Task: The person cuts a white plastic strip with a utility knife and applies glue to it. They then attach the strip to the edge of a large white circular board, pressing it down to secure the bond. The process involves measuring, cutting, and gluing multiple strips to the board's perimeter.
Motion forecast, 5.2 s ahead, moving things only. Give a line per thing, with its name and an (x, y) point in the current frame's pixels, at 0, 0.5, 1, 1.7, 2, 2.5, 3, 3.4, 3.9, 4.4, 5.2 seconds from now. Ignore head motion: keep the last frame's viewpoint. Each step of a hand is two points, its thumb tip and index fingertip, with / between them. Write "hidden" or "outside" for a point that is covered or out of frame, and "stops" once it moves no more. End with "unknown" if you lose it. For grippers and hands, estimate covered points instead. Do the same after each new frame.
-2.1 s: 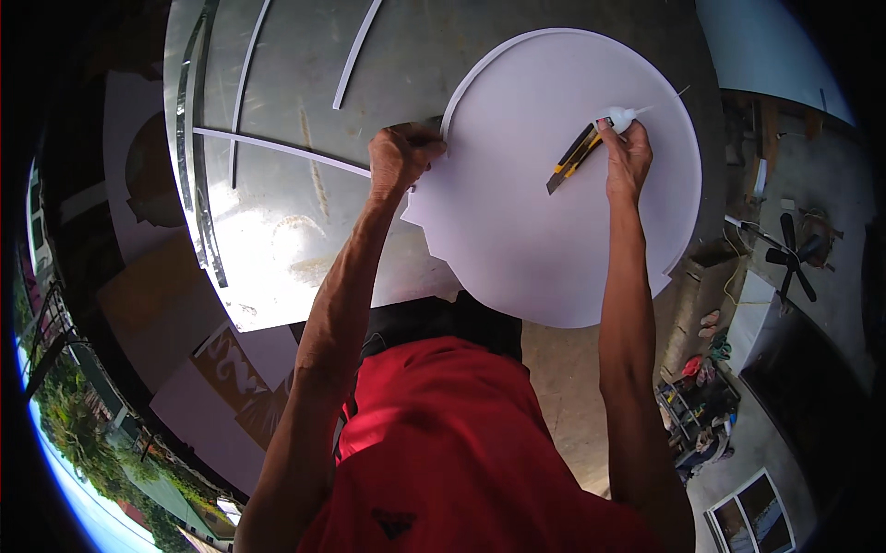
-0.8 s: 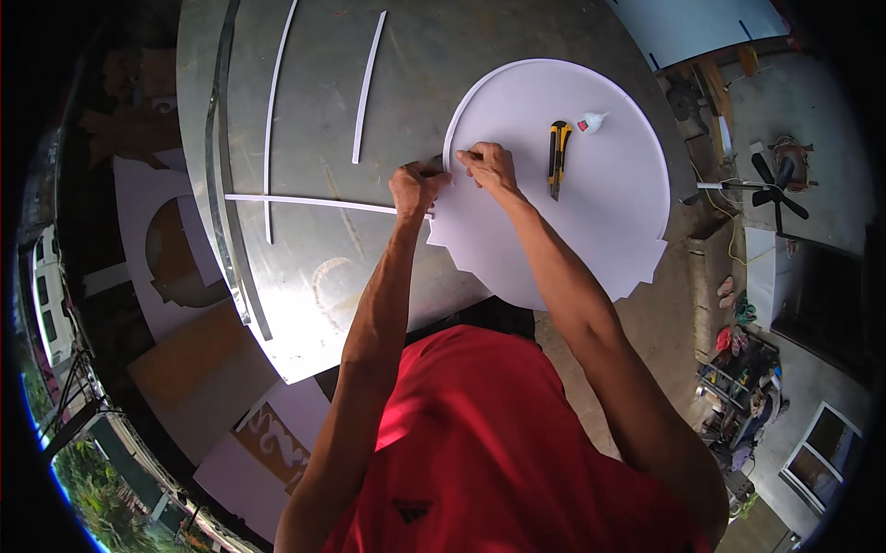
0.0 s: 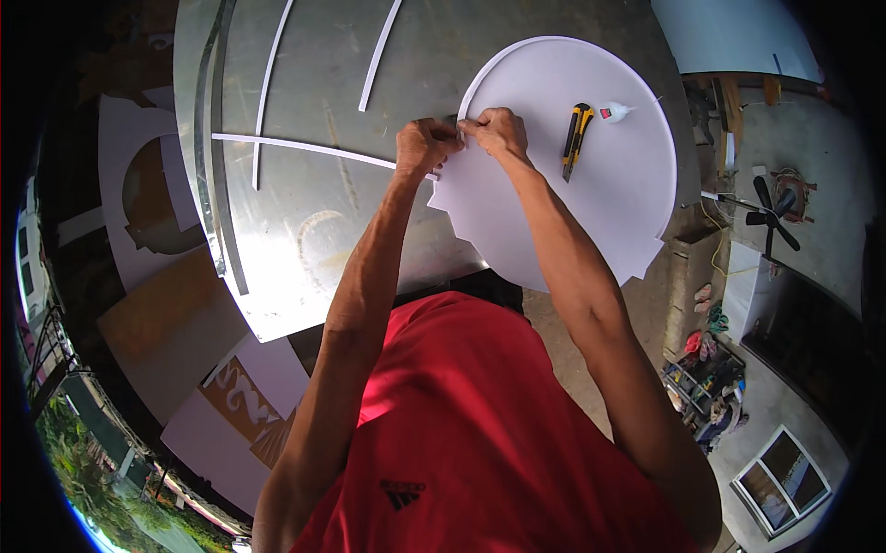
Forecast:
long white plastic strip: (327, 149) (327, 149) (327, 149) (327, 149) (327, 149) (327, 149) (327, 149) (327, 149) (321, 153) (319, 155) (329, 181)
left hand: (460, 144)/(453, 135) (464, 144)/(454, 135) (463, 141)/(455, 132) (457, 141)/(449, 133) (454, 140)/(448, 133) (458, 141)/(448, 131) (457, 142)/(446, 131) (429, 149)/(420, 141) (365, 172)/(371, 155) (370, 174)/(376, 161) (378, 197)/(383, 184)
right hand: (457, 125)/(476, 132) (460, 131)/(477, 137) (461, 129)/(477, 134) (453, 124)/(469, 129) (452, 124)/(466, 130) (453, 124)/(471, 130) (473, 128)/(486, 146) (599, 253)/(607, 255) (599, 276)/(599, 271) (595, 276)/(600, 269) (601, 259)/(602, 257)

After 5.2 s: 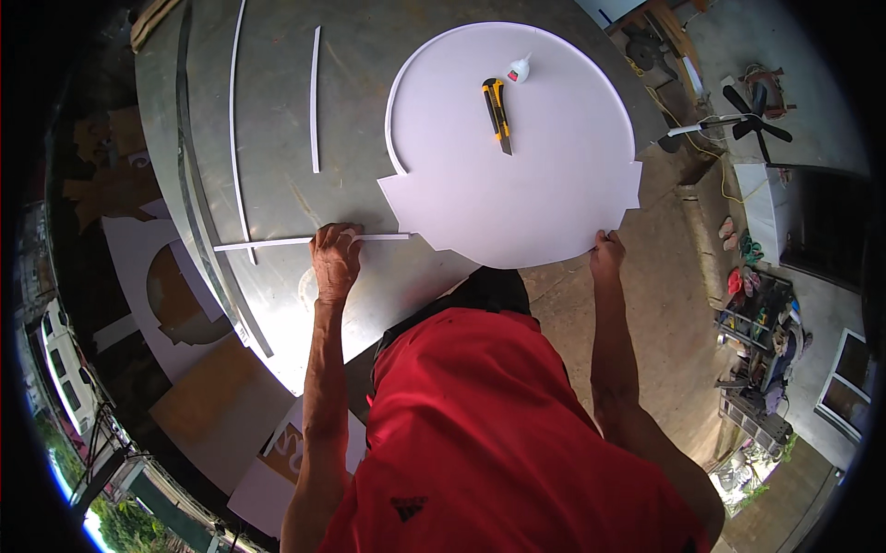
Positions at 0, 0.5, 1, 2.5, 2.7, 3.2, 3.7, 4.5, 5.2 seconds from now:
large white circular board: (511, 145) (498, 128) (492, 124) (493, 131) (485, 122) (481, 119) (476, 122) (497, 144) (460, 145)
long white plastic strip: (310, 239) (322, 267) (372, 276) (412, 264) (393, 245) (457, 291) (508, 244) (509, 285) (437, 327)
left hand: (359, 241)/(359, 228) (361, 251)/(361, 239) (413, 233)/(415, 220) (419, 211)/(397, 207) (387, 188)/(368, 183) (484, 232)/(474, 247) (522, 231)/(513, 244) (510, 265)/(501, 271) (435, 276)/(420, 274)
right hand: (598, 229)/(598, 226) (594, 189)/(599, 196) (592, 177)/(597, 188) (554, 239)/(548, 239) (557, 236)/(554, 238) (542, 77)/(543, 59) (557, 47)/(558, 42) (601, 111)/(605, 102) (531, 128)/(528, 92)

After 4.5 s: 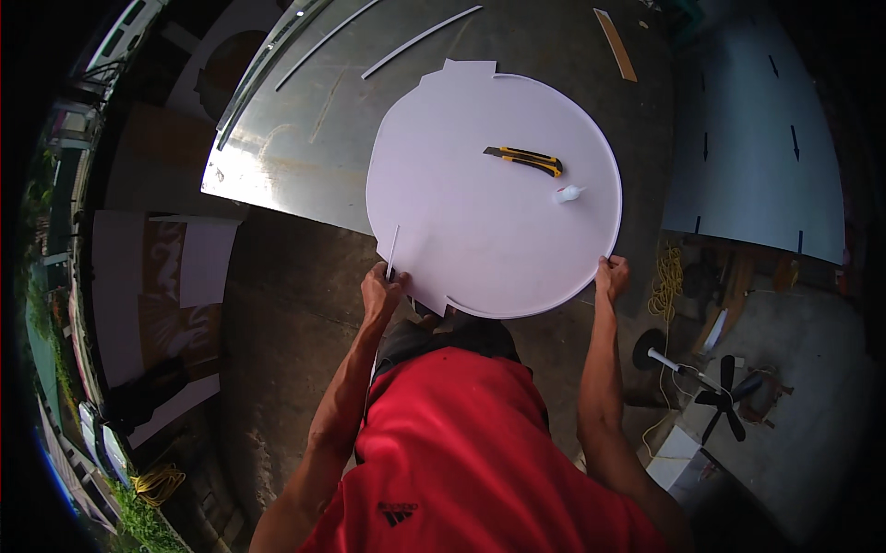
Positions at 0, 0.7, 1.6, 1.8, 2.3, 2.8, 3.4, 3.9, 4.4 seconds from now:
large white circular board: (494, 194) (471, 169) (466, 163) (469, 162) (470, 162) (472, 160) (459, 171) stops
small white glue bottle: (569, 194) (569, 194) (547, 153) (598, 147) (621, 146) stops
long white plastic strip: (386, 283) (314, 255) (295, 233) (292, 224) (313, 197) (331, 157) (308, 207) (311, 210) (339, 207)
left hand: (404, 274)/(395, 272) (353, 224)/(347, 213) (342, 202)/(338, 195) (345, 199)/(334, 192) (364, 163)/(335, 139) (362, 157)/(339, 134) (368, 170)/(367, 159) (387, 202)/(392, 181) (420, 202)/(422, 189)
right hand: (601, 258)/(611, 256) (524, 201)/(553, 178) (533, 179)/(541, 170) (583, 164)/(594, 163) (604, 162)/(614, 164) (584, 204)/(591, 193) (473, 172)/(479, 147) (439, 183)/(440, 171) (477, 186)/(477, 188)

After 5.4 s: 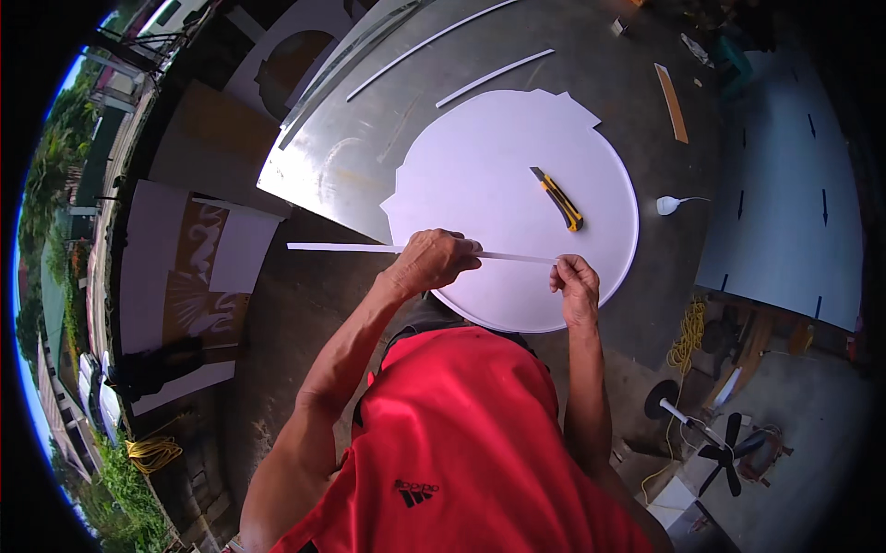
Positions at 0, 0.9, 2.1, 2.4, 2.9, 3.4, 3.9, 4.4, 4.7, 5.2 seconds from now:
yellow and black utility knife: (559, 199) (559, 199) (559, 199) (559, 199) (559, 199) (559, 199) (559, 199) (553, 208) (449, 241) (376, 243)
long white plastic strip: (426, 250) (444, 148) (457, 121) (458, 122) (460, 124) (459, 132) (423, 188) (329, 234) (298, 237) (296, 254)
left hand: (475, 262)/(476, 251) (401, 168)/(396, 164) (412, 162)/(406, 163) (412, 165)/(406, 166) (416, 163)/(410, 164) (412, 170)/(405, 169) (495, 190)/(498, 179) (392, 205)/(390, 204) (362, 211)/(356, 212) (356, 225)/(343, 237)
right hand: (564, 258)/(559, 261) (549, 125)/(549, 119) (543, 110)/(541, 94) (543, 112)/(542, 95) (554, 109)/(547, 96) (550, 113)/(550, 99) (519, 186)/(520, 178) (540, 206)/(556, 193) (440, 220)/(450, 226) (371, 254)/(383, 246)

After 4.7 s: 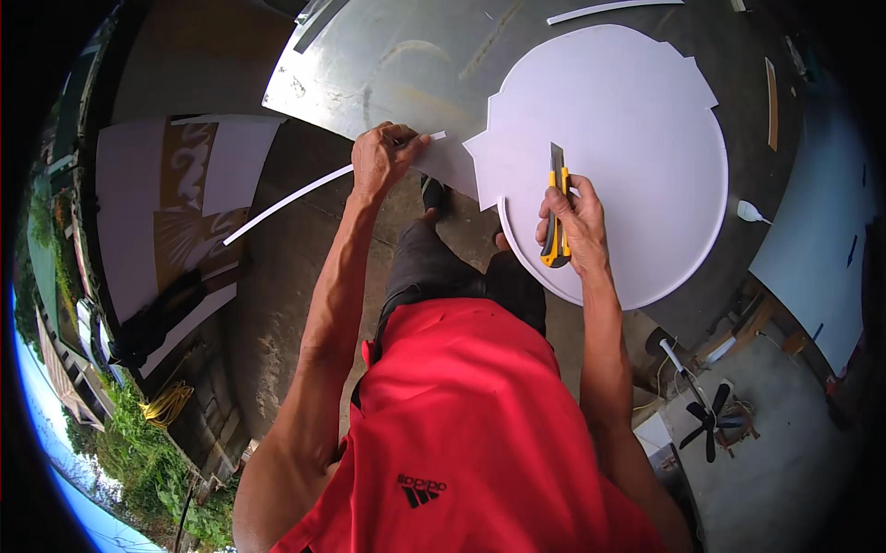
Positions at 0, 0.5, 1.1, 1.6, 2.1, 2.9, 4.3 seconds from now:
yellow and black utility knife: (556, 210) (441, 183) (438, 182) (440, 182) (442, 185) (435, 179) (429, 114)
long white plastic strip: (332, 176) (328, 193) (330, 193) (332, 192) (335, 193) (338, 194) (330, 222)
left hand: (425, 141)/(413, 138) (415, 157)/(391, 167) (420, 158)/(393, 170) (422, 158)/(396, 170) (423, 161)/(401, 174) (422, 160)/(402, 171) (382, 164)/(387, 179)
right hand: (549, 183)/(551, 184) (437, 198)/(452, 188) (436, 198)/(451, 191) (439, 197)/(454, 199) (442, 205)/(456, 206) (441, 199)/(455, 201) (422, 128)/(442, 126)

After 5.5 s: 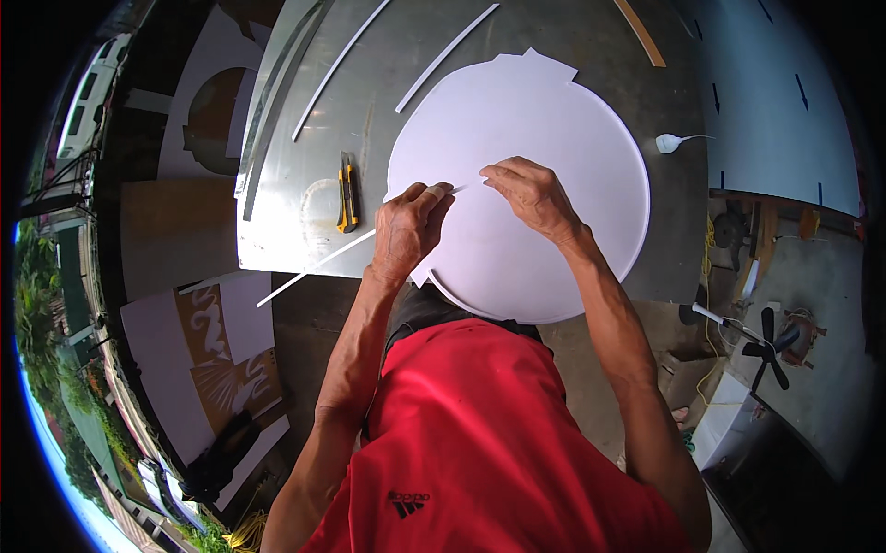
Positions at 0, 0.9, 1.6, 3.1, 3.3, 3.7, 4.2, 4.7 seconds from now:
long white plastic strip: (368, 235) (388, 205) (375, 216) (376, 217) (378, 220) (373, 211) (369, 211) (365, 208)
left hand: (450, 198)/(447, 188) (495, 201)/(487, 186) (501, 211)/(475, 204) (509, 225)/(481, 217) (508, 222)/(481, 216) (510, 217)/(481, 207) (504, 217)/(477, 207) (499, 212)/(470, 204)
right hand: (492, 181)/(487, 170) (543, 199)/(540, 191) (546, 212)/(548, 206) (546, 227)/(551, 225) (543, 222)/(549, 217) (545, 222)/(542, 197) (542, 215)/(541, 206) (534, 214)/(527, 193)

